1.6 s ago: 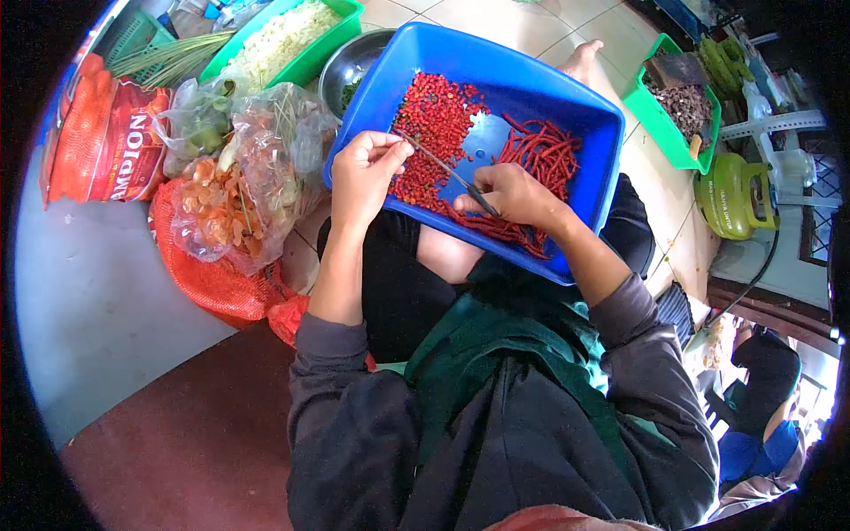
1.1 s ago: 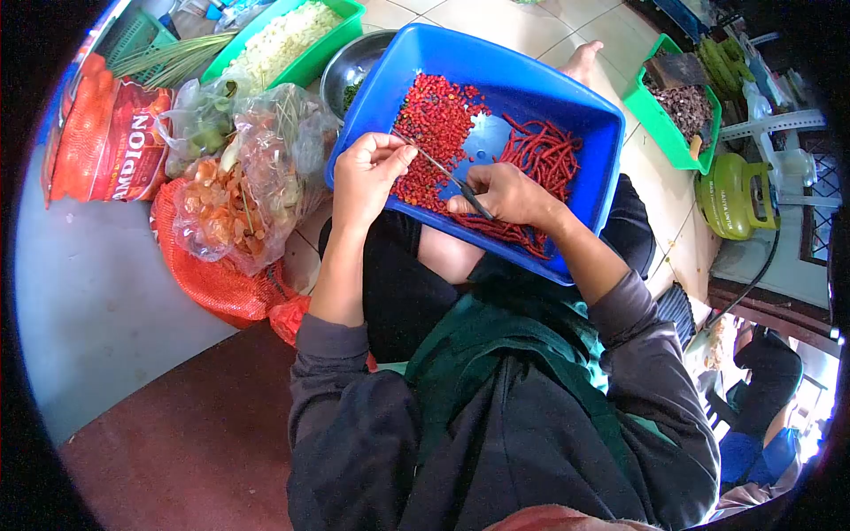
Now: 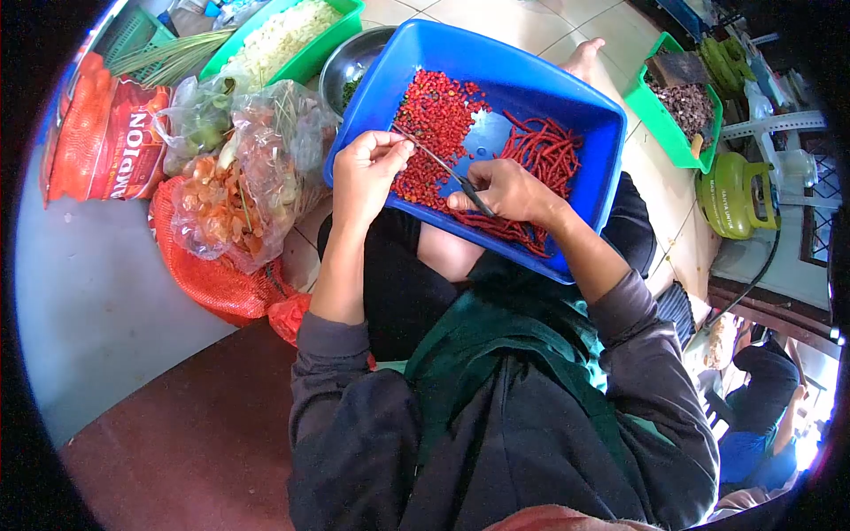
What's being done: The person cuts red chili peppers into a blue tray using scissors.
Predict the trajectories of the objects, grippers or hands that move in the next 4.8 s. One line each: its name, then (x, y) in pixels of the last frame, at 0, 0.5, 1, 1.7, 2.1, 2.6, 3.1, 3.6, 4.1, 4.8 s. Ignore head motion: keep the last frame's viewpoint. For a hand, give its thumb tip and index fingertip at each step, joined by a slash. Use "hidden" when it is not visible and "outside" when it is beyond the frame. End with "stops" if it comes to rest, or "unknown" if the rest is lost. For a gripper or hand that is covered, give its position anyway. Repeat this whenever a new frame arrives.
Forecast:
black-handled scissors: (453, 174) (454, 178) (491, 153) (498, 182) (495, 181) (490, 178) (488, 177) (503, 154) (533, 119) (534, 134)
short chili ends with green stems: (406, 138) (406, 138) (404, 135) (451, 140) (446, 137) (441, 134) (436, 133) (416, 127) hidden hidden
left hand: (409, 144)/(404, 142) (408, 142)/(404, 140) (399, 139)/(395, 133) (448, 141)/(450, 139) (446, 141)/(448, 140) (440, 135)/(439, 133) (435, 134)/(436, 134) (414, 123)/(409, 125) (527, 152)/(515, 144) (520, 151)/(509, 143)
right hand: (450, 205)/(483, 200) (448, 210)/(481, 204) (497, 186)/(523, 173) (497, 217)/(523, 205) (497, 218)/(516, 206) (490, 214)/(517, 205) (487, 213)/(512, 201) (505, 184)/(526, 177) (538, 144)/(554, 138) (544, 163)/(547, 137)

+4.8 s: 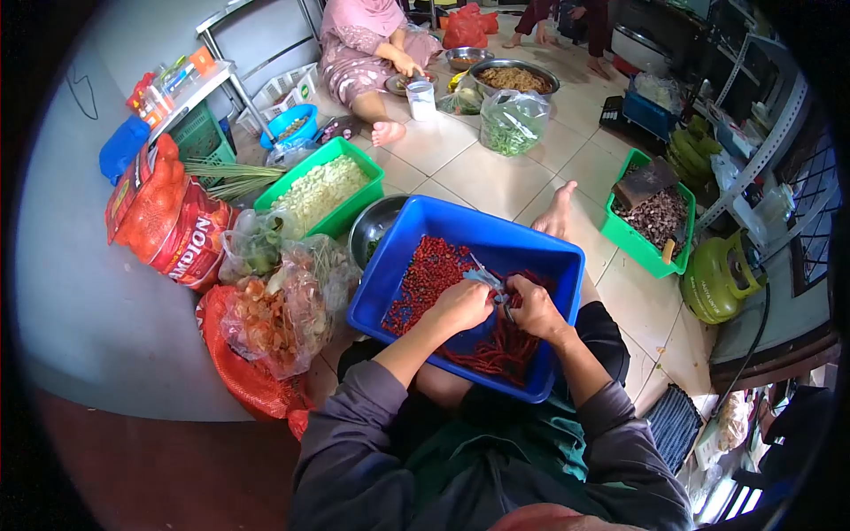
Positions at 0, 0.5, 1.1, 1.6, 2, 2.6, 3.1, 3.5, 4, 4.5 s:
black-handled scissors: (498, 287) (510, 303) (518, 290) (517, 276) (510, 280) (502, 278) (481, 306) (479, 293) (484, 287) (469, 301)
small bunch of long red chilies: (499, 300) (504, 310) (499, 292) (484, 283) (470, 284) (471, 291) (456, 295) (446, 310) (445, 327) (446, 331)
left hand: (489, 301)/(483, 296) (497, 313)/(494, 305) (501, 302)/(503, 303) (449, 272)/(459, 277) (437, 269)/(446, 272) (464, 308)/(465, 297) (443, 290)/(444, 285) (445, 294)/(447, 289) (454, 306)/(458, 303) (452, 312)/(458, 312)
right hand: (507, 308)/(508, 288) (521, 323)/(523, 304) (504, 316)/(514, 311) (489, 301)/(501, 297) (476, 309)/(488, 302) (475, 310)/(485, 304) (467, 321)/(482, 315) (467, 314)/(480, 309) (462, 302)/(474, 295) (465, 313)/(470, 297)

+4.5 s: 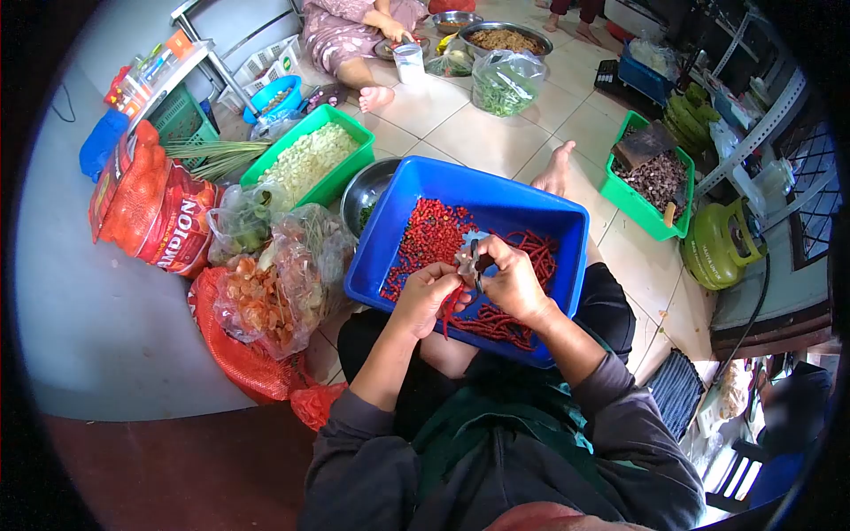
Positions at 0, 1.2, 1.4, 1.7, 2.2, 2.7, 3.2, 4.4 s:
black-handled scissors: (475, 263) (461, 283) (455, 281) (450, 277) (456, 276) stops
small bunch of long red chilies: (452, 296) (402, 283) stops
left hand: (457, 275)/(463, 276) (407, 256)/(408, 253) (409, 259)/(410, 256) (409, 259)/(411, 259) (409, 257)/(410, 258) (419, 264)/(419, 262) (417, 260)/(416, 258) (414, 258)/(415, 259)
right hand: (471, 277)/(476, 259) (462, 310)/(483, 299) (453, 307)/(477, 298) (450, 304)/(473, 298) (453, 301)/(477, 294) (456, 299)/(477, 286) (459, 303)/(484, 293) (460, 302)/(484, 292)

